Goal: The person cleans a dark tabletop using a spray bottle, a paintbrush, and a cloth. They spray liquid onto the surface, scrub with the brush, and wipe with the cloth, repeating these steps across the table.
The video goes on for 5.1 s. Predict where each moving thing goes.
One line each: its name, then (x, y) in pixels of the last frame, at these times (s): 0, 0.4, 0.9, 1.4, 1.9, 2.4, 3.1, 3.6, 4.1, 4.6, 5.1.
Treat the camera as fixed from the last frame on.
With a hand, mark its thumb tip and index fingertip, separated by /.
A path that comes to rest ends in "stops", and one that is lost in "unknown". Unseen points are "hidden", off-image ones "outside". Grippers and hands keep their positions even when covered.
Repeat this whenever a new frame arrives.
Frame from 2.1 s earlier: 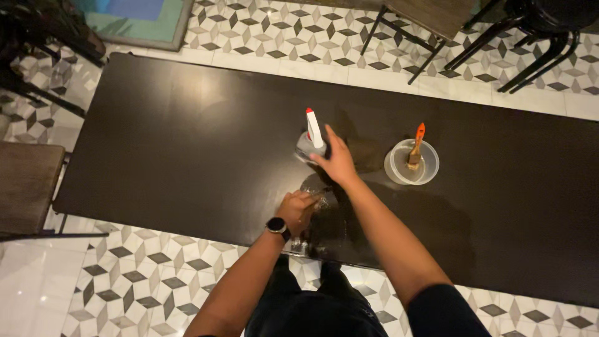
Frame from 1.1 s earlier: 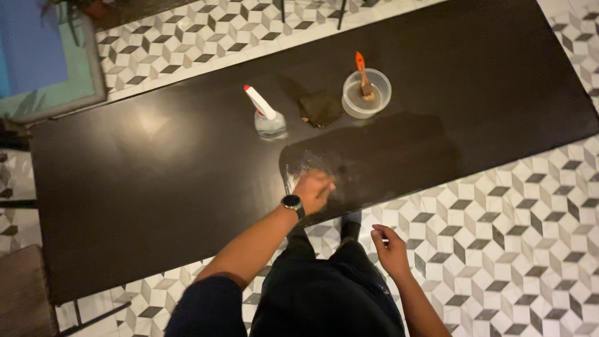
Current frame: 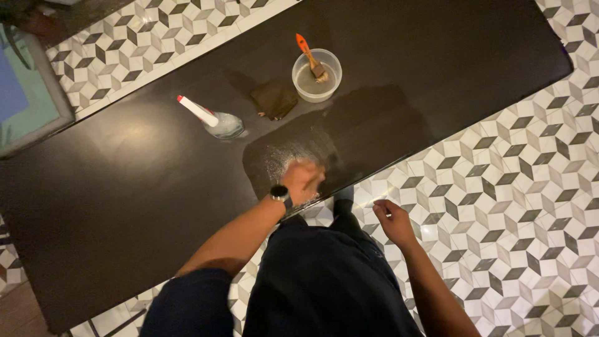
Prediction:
small wooden brush with black bristles: (315, 176) (300, 163) (327, 178) (319, 169) (321, 172) (326, 179) (309, 154) (297, 142) (302, 136) (303, 146) (302, 146)
left hand: (319, 179)/(321, 175) (303, 158)/(306, 153) (328, 168)/(330, 164) (324, 164)/(326, 156) (326, 172)/(328, 163) (332, 183)/(335, 177) (311, 154)/(317, 145) (300, 146)/(304, 140) (303, 147)/(304, 142) (309, 144)/(309, 141) (308, 146)/(308, 145)
right hand: (375, 207)/(376, 203) (377, 205)/(379, 201) (385, 198)/(385, 192) (387, 191)/(387, 186) (385, 184)/(385, 179) (379, 182)/(379, 176) (367, 202)/(368, 197) (363, 211)/(365, 206) (356, 211)/(359, 206) (362, 211)/(363, 205) (366, 202)/(367, 197)

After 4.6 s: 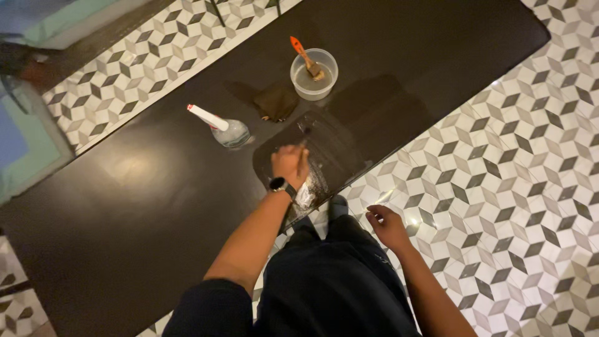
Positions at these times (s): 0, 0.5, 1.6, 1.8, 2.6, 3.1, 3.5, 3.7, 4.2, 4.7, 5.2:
small wooden brush with black bristles: (301, 157) (299, 157) (280, 163) (315, 205) (292, 191) (284, 186) (272, 166) (296, 188) (301, 208) (308, 208) (293, 203)
left hand: (306, 155)/(307, 152) (306, 157)/(306, 156) (284, 168)/(283, 169) (310, 204)/(312, 201) (290, 190)/(291, 183) (286, 180)/(283, 181) (279, 161)/(279, 165) (295, 189)/(295, 187) (298, 210)/(304, 205) (303, 211)/(308, 205) (290, 206)/(291, 204)
right hand: (368, 214)/(369, 207) (371, 205)/(371, 199) (366, 200)/(365, 195) (362, 203)/(362, 197) (349, 213)/(351, 206) (345, 216)/(347, 211) stops

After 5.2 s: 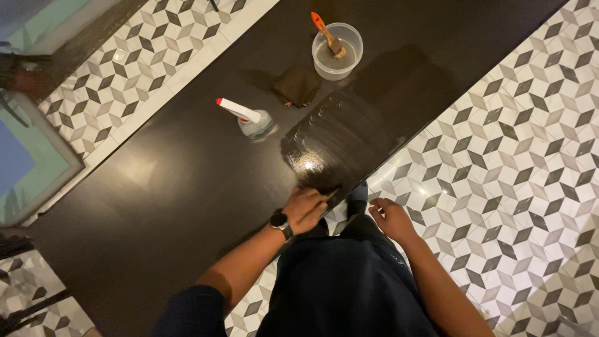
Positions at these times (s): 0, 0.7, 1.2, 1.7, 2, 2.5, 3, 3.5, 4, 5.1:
small wooden brush with black bristles: (324, 199) (292, 165) (287, 170) (277, 168) (314, 206) (315, 211) (306, 194) (297, 181) (300, 185) (305, 160)
left hand: (321, 202)/(321, 200) (293, 175)/(292, 173) (287, 179)/(287, 176) (281, 178)/(279, 178) (316, 219)/(316, 214) (317, 215)/(315, 212) (307, 198)/(306, 197) (300, 186)/(298, 188) (305, 184)/(305, 182) (307, 168)/(308, 166)
right hand: (371, 209)/(372, 204) (368, 211)/(369, 205) (367, 207)/(367, 201) (377, 200)/(376, 192) (388, 196)/(387, 190) (391, 193)/(389, 186) (390, 193)/(388, 186) (390, 196)/(388, 189) (391, 200)/(390, 193) (374, 205)/(374, 199)

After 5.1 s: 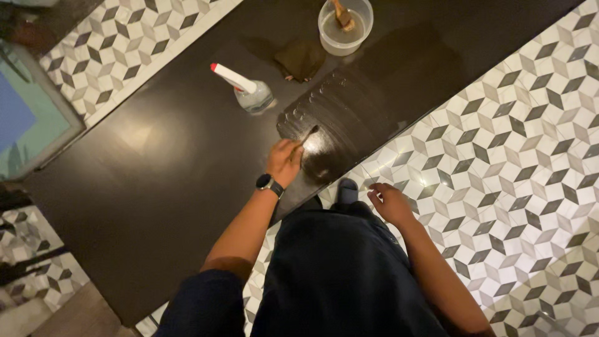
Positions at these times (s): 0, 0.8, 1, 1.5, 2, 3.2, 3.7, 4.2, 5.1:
small wooden brush with black bristles: (302, 142) (311, 138) (316, 135) (336, 131) (365, 132) (316, 134) (297, 132) (275, 148) (359, 132)
left hand: (303, 151)/(304, 149) (303, 144)/(306, 138) (322, 135)/(322, 133) (344, 132)/(344, 129) (369, 127)/(371, 123) (317, 127)/(316, 125) (306, 141)/(306, 143) (281, 155)/(281, 151) (367, 136)/(366, 135)
right hand: (370, 194)/(370, 188) (367, 192)/(368, 188) (368, 192)/(369, 189) (375, 185)/(375, 178) (396, 166)/(395, 161) (409, 137)/(408, 132) (392, 135)/(392, 130) (367, 159)/(366, 154) (400, 171)/(399, 167)

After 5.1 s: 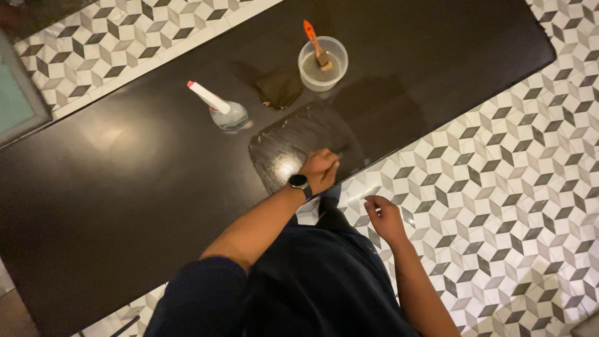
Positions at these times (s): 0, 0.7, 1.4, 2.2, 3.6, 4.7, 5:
small wooden brush with black bristles: (332, 163) (319, 191) (274, 195) (263, 166) (258, 138) (253, 146) (258, 151)
left hand: (339, 168)/(339, 167) (318, 188)/(315, 189) (277, 199)/(275, 199) (265, 169)/(262, 165) (269, 141)/(260, 134) (263, 156)/(255, 147) (266, 164)/(262, 155)
right hand: (367, 203)/(366, 199) (365, 183)/(364, 179) (348, 168)/(345, 162) (351, 176)/(349, 170) (356, 189)/(355, 183) stops

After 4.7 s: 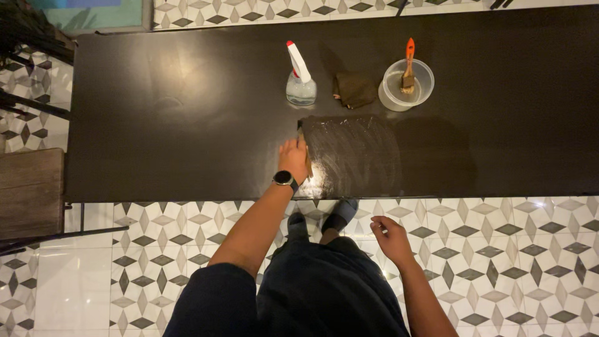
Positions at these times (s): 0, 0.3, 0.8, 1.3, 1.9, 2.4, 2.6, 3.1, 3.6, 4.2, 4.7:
small wooden brush with black bristles: (302, 140) (303, 147) (310, 150) (304, 163) (293, 144) (298, 160) (297, 135) (299, 150) (336, 174) (333, 164) (325, 155)
left hand: (305, 153)/(303, 143) (304, 161)/(305, 152) (309, 155)/(311, 147) (304, 166)/(305, 164) (290, 150)/(290, 148) (298, 166)/(300, 162) (296, 143)/(299, 135) (302, 159)/(300, 159) (336, 169)/(339, 169) (337, 158)/(339, 157) (320, 155)/(319, 154)
right hand: (373, 225)/(374, 219) (373, 225)/(374, 219) (372, 226)/(374, 221) (373, 232)/(375, 226) (370, 243)/(372, 237) (367, 245)/(369, 239) (367, 242)/(370, 237) (370, 236)/(371, 231) (375, 227)/(376, 222) (399, 212)/(399, 206) (392, 203)/(392, 198)

